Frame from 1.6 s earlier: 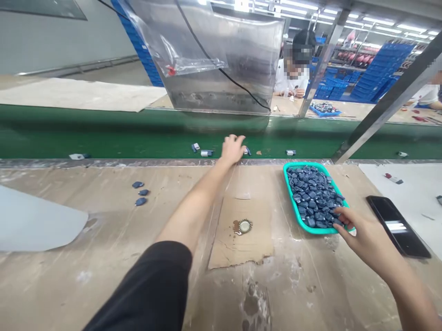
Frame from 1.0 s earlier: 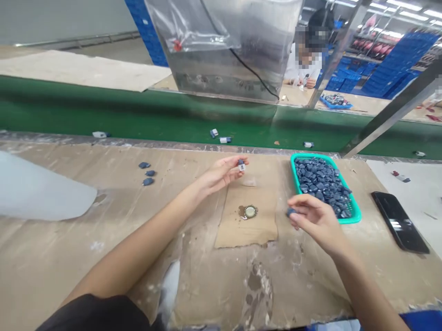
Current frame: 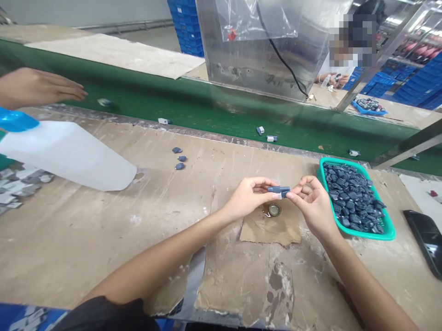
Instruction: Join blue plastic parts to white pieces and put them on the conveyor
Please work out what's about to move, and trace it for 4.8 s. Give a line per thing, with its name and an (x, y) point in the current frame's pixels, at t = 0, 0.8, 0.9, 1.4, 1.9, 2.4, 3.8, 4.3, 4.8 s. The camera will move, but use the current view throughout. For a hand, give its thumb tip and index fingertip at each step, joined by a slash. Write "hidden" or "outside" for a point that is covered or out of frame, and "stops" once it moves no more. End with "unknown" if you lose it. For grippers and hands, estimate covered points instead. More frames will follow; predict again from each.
white and blue plastic piece: (276, 191) (331, 148) (331, 148) (331, 148) (331, 148) (331, 148) (331, 148) (331, 148) hidden
white and blue plastic piece: (260, 131) (258, 151) (257, 154) (255, 169) (245, 201) (236, 207) (223, 230) (308, 159) (305, 153)
white and blue plastic piece: (164, 120) (164, 120) (164, 120) (164, 120) (164, 120) (164, 120) (164, 120) (164, 120) (219, 162)
small dark blue plastic part: hidden hidden hidden hidden hidden (350, 193) (271, 211) (307, 159) hidden
left hand: (282, 198)/(280, 190) (280, 137)/(287, 136) (278, 136)/(283, 136) (254, 170)/(254, 166) (252, 201)/(252, 187) (256, 205)/(261, 193) (265, 218)/(268, 213) (303, 161)/(301, 157) (263, 140)/(267, 140)
right hand: (288, 193)/(302, 187) (364, 199)/(353, 194) (360, 197)/(352, 193) (353, 196)/(342, 192) (359, 195)/(349, 189) (352, 191)/(351, 191) (271, 213)/(288, 203) (352, 187)/(354, 183) (354, 192)/(354, 190)

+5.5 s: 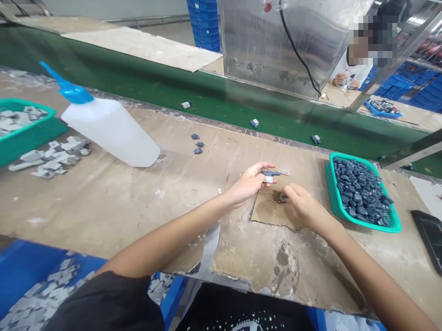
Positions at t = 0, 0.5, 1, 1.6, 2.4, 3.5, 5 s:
white and blue plastic piece: (269, 177) (282, 184) (290, 186) (347, 140) stops
white and blue plastic piece: (255, 122) (255, 122) (255, 122) (257, 127) (279, 146) (290, 172) (279, 125)
small dark blue plastic part: (282, 197) (296, 188) (295, 192) hidden hidden hidden hidden
small dark blue plastic part: hidden hidden hidden (367, 197) (285, 195) (295, 178) hidden
left hand: (266, 178)/(274, 169) (284, 191)/(284, 182) (291, 197)/(284, 189) (257, 123)/(257, 117) (278, 143)/(282, 142) (292, 184)/(288, 177) (282, 122)/(280, 117)
right hand: (290, 198)/(283, 203) (300, 191)/(314, 187) (294, 196)/(309, 199) (371, 198)/(360, 194) (291, 196)/(285, 194) (297, 181)/(311, 183) (381, 171)/(376, 166)

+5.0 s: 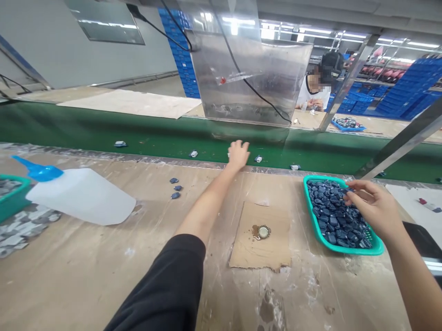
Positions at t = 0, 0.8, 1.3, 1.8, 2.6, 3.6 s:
white and blue plastic piece: hidden (240, 202) (250, 218) (261, 224) (278, 243) (300, 159)
small dark blue plastic part: (347, 193) (264, 231) (264, 222) (267, 230) (285, 249) (305, 160)
left hand: (257, 154)/(255, 149) (244, 214)/(244, 204) (251, 231)/(253, 221) (262, 236)/(263, 234) (278, 253)/(274, 256) (301, 166)/(299, 161)
right hand: (346, 193)/(343, 188) (271, 230)/(264, 226) (265, 225)/(274, 214) (264, 238)/(273, 223) (282, 255)/(289, 271) (325, 168)/(324, 175)

